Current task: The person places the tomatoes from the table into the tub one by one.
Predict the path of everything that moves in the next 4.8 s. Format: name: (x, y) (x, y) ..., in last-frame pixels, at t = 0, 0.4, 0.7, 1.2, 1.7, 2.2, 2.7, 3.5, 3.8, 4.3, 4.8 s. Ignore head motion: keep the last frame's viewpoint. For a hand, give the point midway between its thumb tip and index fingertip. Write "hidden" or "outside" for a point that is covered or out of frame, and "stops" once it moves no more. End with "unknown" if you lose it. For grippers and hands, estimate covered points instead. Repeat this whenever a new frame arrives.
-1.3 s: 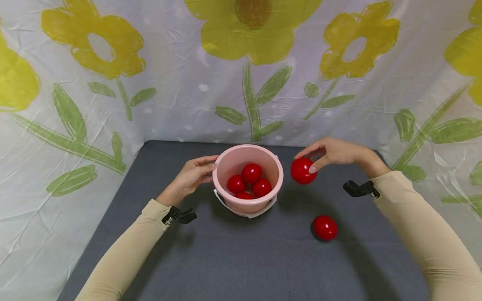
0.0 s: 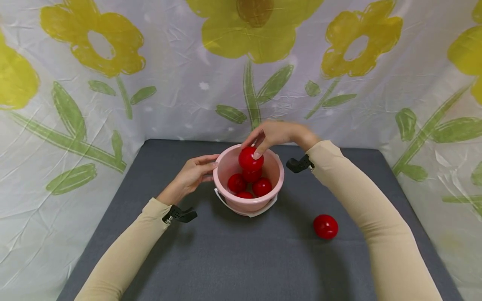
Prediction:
red tomato: (251, 159) (244, 166) (242, 171) (236, 185) stops
red tomato: (325, 227) (325, 227) (325, 227) (325, 227) (325, 227) (325, 227) (325, 227) (325, 226) (324, 226) (323, 227) (325, 214)
right hand: (243, 152) (236, 159) (234, 163) (239, 161) (262, 148) (303, 164) (317, 195) (318, 219) (318, 220) (318, 220) (320, 208)

